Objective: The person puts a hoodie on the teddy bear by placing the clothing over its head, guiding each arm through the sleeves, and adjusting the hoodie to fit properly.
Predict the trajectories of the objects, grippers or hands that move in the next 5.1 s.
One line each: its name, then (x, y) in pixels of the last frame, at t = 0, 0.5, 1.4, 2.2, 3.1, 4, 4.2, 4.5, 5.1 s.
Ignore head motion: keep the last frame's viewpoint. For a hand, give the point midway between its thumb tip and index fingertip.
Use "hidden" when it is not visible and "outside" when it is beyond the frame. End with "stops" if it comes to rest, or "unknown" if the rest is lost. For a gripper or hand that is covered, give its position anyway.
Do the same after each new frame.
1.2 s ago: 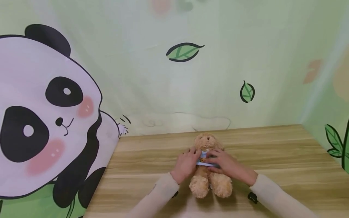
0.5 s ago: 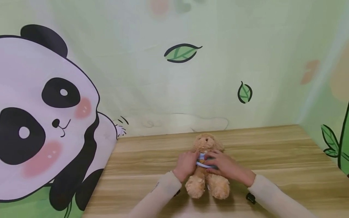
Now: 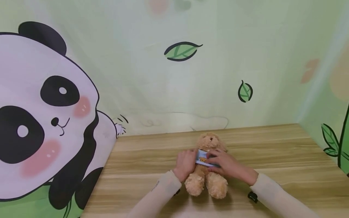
left hand: (191, 153) (187, 158) (188, 154) (185, 153) (187, 153) (181, 155) (182, 154) (186, 150) (185, 152)
right hand: (202, 163) (201, 158) (198, 157) (196, 156) (195, 154) (197, 157) (198, 155) (214, 145) (225, 155)

